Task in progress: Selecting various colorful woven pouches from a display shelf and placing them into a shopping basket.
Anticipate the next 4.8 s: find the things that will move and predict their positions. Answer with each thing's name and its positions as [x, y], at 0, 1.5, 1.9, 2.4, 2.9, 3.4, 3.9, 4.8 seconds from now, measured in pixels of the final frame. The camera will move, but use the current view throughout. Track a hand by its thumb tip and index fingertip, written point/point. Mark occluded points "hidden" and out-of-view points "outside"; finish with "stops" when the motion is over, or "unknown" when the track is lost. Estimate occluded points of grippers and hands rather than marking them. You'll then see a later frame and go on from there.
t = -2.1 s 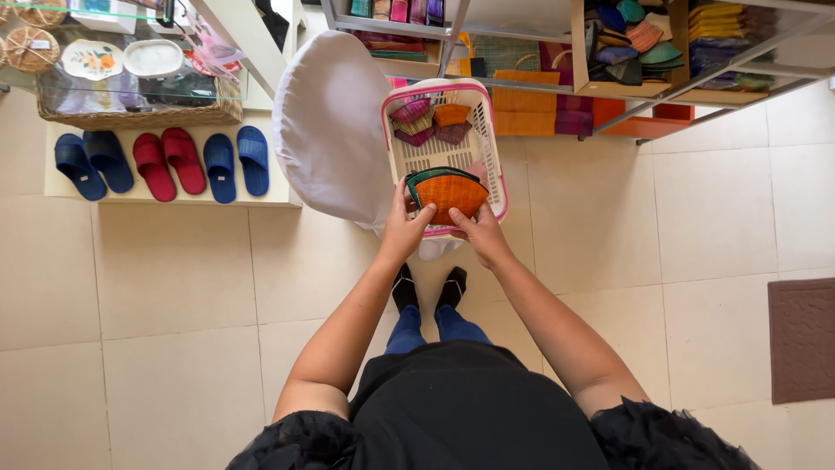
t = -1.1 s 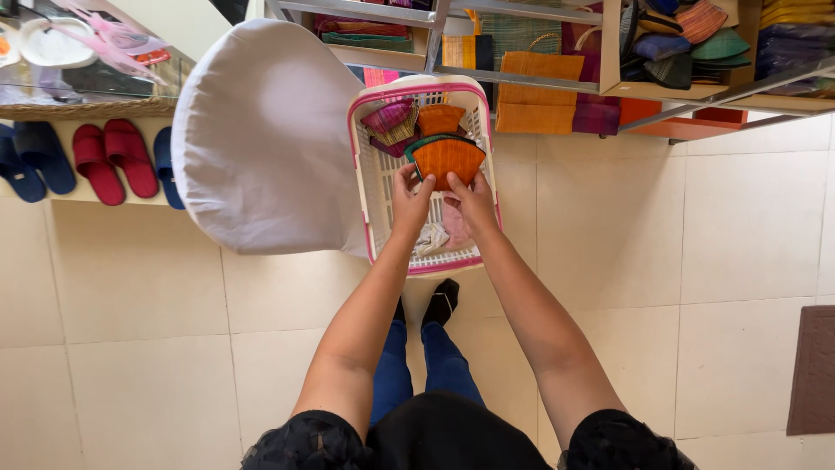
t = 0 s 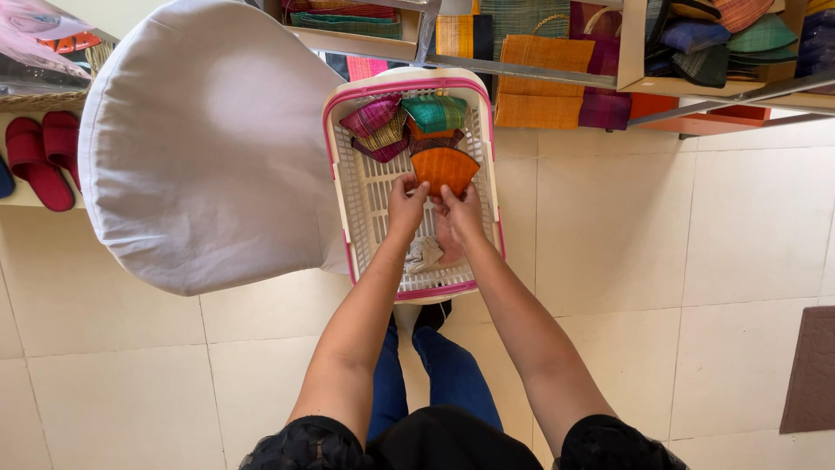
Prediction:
left hand: [423, 181]/[414, 176] [560, 245]/[576, 219] [814, 300]/outside outside outside outside outside outside
right hand: [444, 186]/[461, 176] [609, 258]/[610, 236] [784, 307]/[784, 277] outside outside outside outside outside

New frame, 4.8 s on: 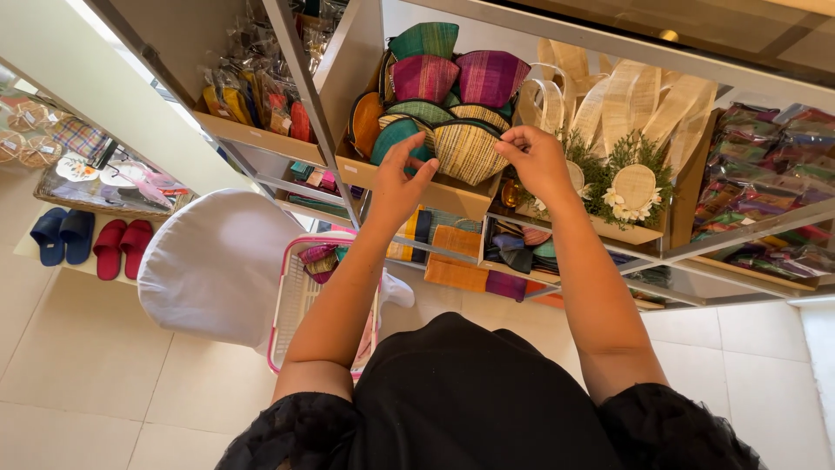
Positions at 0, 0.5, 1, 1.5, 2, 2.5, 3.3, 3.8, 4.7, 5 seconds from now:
checked straw-colored pouch: [468, 150] [438, 140] [403, 130] [400, 139] [401, 155] [431, 215] [418, 369] [356, 365] [254, 354] [271, 355]
teal and gray woven pouch: hidden [484, 149] [491, 121] [489, 159] [494, 189] [515, 248] [472, 366] [409, 360] [289, 358] [285, 337]
left hand: [433, 160]/[422, 134] [423, 146]/[417, 139] [389, 141]/[382, 134] [382, 146]/[382, 141] [381, 160]/[383, 158] [408, 225]/[407, 220] [399, 387]/[398, 376] [329, 385]/[335, 375] [216, 365]/[224, 358] [240, 365]/[243, 358]
right hand: [497, 149]/[502, 142] [498, 140]/[508, 125] [525, 116]/[526, 115] [527, 146]/[519, 146] [490, 200]/[511, 184] [515, 263]/[540, 250] [470, 400]/[476, 382] [418, 389]/[408, 369] [274, 371]/[271, 358] [257, 369]/[282, 356]

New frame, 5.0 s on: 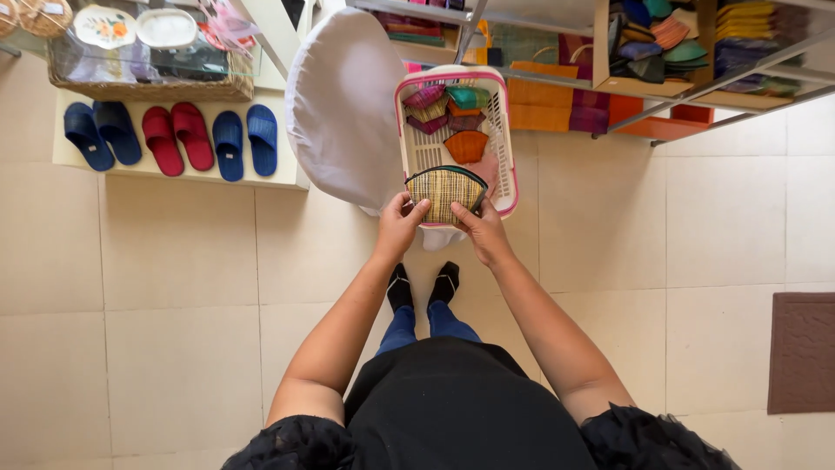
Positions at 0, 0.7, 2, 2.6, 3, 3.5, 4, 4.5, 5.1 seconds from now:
checked straw-colored pouch: [444, 195] [431, 162] stops
teal and gray woven pouch: [459, 172] [441, 143] [426, 122] stops
left hand: [429, 201]/[423, 196] [419, 162]/[401, 152] [414, 161]/[418, 149] [507, 165]/[514, 148] [627, 158]/[638, 139] [770, 112]/[781, 93] outside outside outside
right hand: [451, 204]/[463, 192] [433, 162]/[451, 162] [446, 167]/[442, 158] [530, 170]/[530, 154] [631, 181]/[633, 163] [781, 161]/[783, 143] [818, 63]/[822, 37] outside outside

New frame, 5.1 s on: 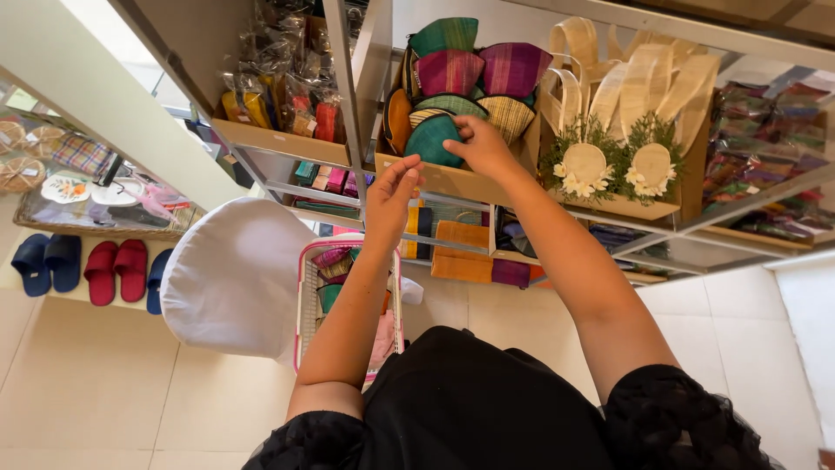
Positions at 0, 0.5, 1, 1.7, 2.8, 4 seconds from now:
dark teal woven pouch: [434, 140] [438, 133] [397, 142] [401, 153] [460, 252] [354, 295]
striped straw-colored pouch: [428, 116] [436, 131] [444, 145] [483, 125] [552, 301] [367, 343]
left hand: [412, 173]/[416, 158] [423, 156]/[400, 137] [386, 165]/[382, 161] [388, 175]/[382, 168] [447, 299]/[442, 291] [323, 348]/[319, 334]
right hand: [444, 146]/[453, 124] [470, 134]/[475, 128] [458, 155]/[464, 139] [519, 121]/[516, 128] [551, 316]/[562, 300] [376, 348]/[379, 331]

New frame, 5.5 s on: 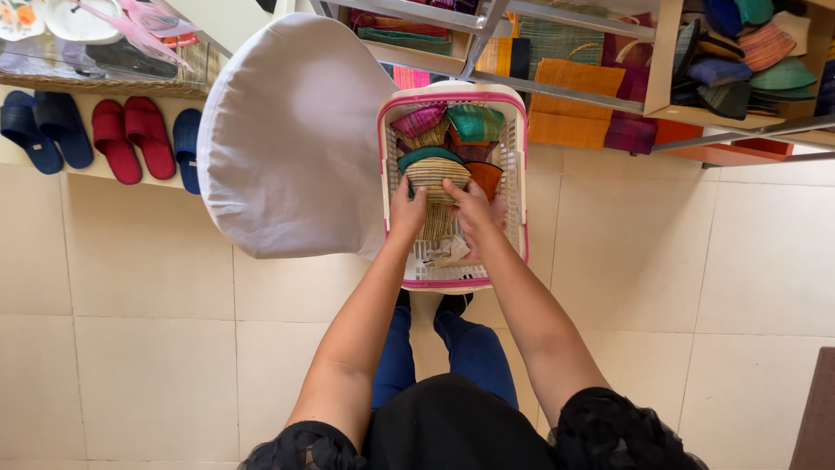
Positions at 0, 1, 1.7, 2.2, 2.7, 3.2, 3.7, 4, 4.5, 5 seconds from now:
striped straw-colored pouch: [437, 178] [430, 161] stops
left hand: [422, 186]/[405, 174] [439, 211]/[446, 194] [569, 236]/[593, 217] [834, 265]/outside outside outside outside outside outside outside
right hand: [442, 177]/[451, 175] [462, 203]/[470, 188] [594, 250]/[602, 229] [781, 259]/[788, 235] outside outside outside outside outside outside

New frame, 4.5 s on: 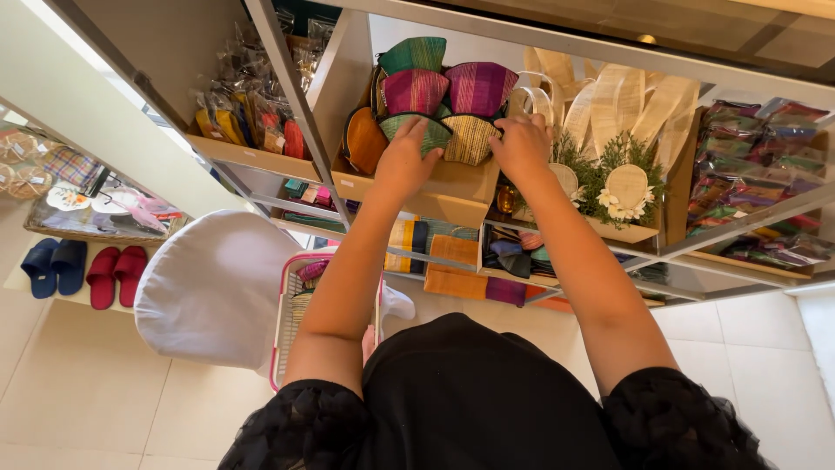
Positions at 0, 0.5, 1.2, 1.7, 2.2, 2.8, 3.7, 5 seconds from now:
light green woven pouch: [417, 133] [432, 148] [470, 177] [474, 209] [509, 278] [498, 338] [301, 356] [308, 307]
tan woven pouch: [470, 138] [467, 144] [484, 147] [478, 183] [526, 264] [503, 333] [275, 353] [348, 315]
left hand: [438, 150]/[425, 122] [420, 150]/[412, 126] [446, 165]/[449, 160] [446, 185]/[450, 184] [499, 267]/[499, 260] [481, 381]/[456, 351] [240, 395]/[238, 380] [283, 311]/[278, 304]
right hand: [493, 137]/[497, 126] [485, 144]/[492, 136] [514, 130]/[517, 133] [512, 192]/[502, 171] [513, 305]/[543, 264] [521, 374]/[539, 355] [297, 373]/[306, 363] [345, 323]/[360, 322]

